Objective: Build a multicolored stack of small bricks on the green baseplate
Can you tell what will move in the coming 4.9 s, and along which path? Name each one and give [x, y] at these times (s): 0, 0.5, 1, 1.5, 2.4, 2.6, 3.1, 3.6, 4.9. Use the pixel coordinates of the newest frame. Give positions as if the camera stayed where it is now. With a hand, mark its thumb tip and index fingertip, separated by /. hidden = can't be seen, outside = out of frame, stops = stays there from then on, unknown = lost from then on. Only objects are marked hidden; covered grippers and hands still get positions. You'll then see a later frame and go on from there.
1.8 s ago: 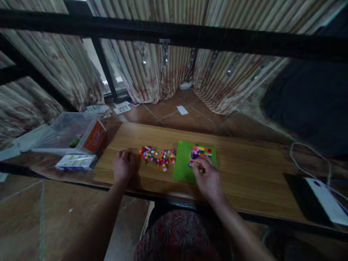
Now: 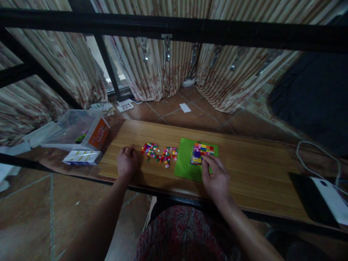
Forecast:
small red brick: hidden hidden [171, 155] [198, 161] [204, 154] [205, 154] [205, 154] hidden hidden
right hand: [204, 163]/[199, 156] [174, 156]/[171, 158] [172, 157]/[170, 159] [202, 163]/[197, 160] [206, 154]/[205, 153] [207, 154]/[205, 154] [207, 154]/[204, 156] [195, 164]/[190, 162] [167, 156]/[168, 155]

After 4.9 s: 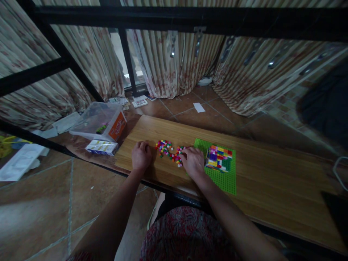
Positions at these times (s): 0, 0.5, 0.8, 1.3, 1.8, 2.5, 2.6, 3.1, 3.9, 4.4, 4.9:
small orange brick: hidden hidden hidden [183, 154] [183, 152] [183, 152] [186, 154] [216, 163] [221, 156] [218, 155] [218, 156]
right hand: [181, 155]/[181, 154] [183, 154]/[181, 153] [184, 153]/[180, 152] [186, 152]/[182, 151] [185, 154]/[180, 151] [185, 153]/[181, 152] [186, 154]/[184, 156] [221, 164]/[215, 160] [225, 159]/[221, 158] [220, 158]/[219, 157] [221, 161]/[217, 159]

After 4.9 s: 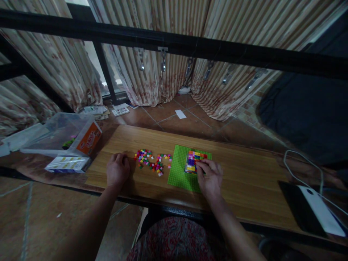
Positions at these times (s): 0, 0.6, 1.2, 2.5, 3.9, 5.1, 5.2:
small pale pink brick: hidden hidden hidden [161, 165] [199, 162] stops
right hand: [198, 167]/[195, 164] [198, 168]/[195, 164] [173, 179]/[170, 178] [160, 167]/[159, 169] [201, 164]/[199, 163] [198, 163]/[198, 162] [197, 163]/[197, 162]

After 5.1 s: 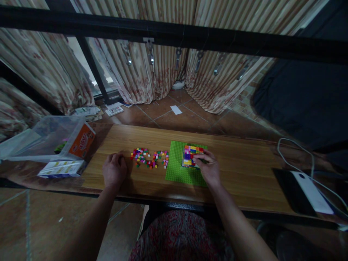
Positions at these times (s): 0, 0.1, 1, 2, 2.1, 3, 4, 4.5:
small red brick: hidden hidden hidden [153, 165] [153, 164] [195, 155] stops
right hand: [194, 157]/[194, 157] [194, 157]/[194, 156] [193, 163]/[190, 162] [154, 164]/[152, 166] [155, 164]/[153, 165] [197, 156]/[195, 156] [197, 153]/[198, 152] [196, 153]/[197, 153]

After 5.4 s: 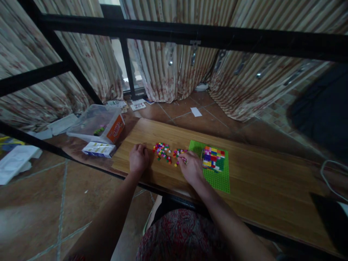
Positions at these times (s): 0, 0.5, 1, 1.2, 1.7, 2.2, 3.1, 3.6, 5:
small red brick: hidden [173, 154] [195, 164] [211, 165] [213, 158] [212, 158] [213, 158] hidden hidden
right hand: [179, 157]/[177, 158] [174, 155]/[174, 156] [199, 167]/[193, 164] [214, 167]/[209, 165] [214, 160]/[211, 161] [214, 160]/[211, 159] [215, 161]/[212, 160] [215, 166]/[209, 161] [176, 161]/[172, 156]

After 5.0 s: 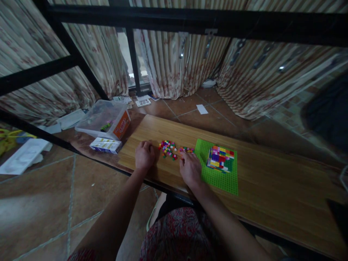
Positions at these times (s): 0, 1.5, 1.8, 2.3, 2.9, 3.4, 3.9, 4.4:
right hand: [182, 160]/[178, 154] [230, 164]/[227, 163] [224, 162]/[223, 161] [222, 161]/[223, 159] [227, 162]/[227, 160] [184, 165]/[180, 165] [174, 158]/[172, 156] [172, 156]/[171, 157]

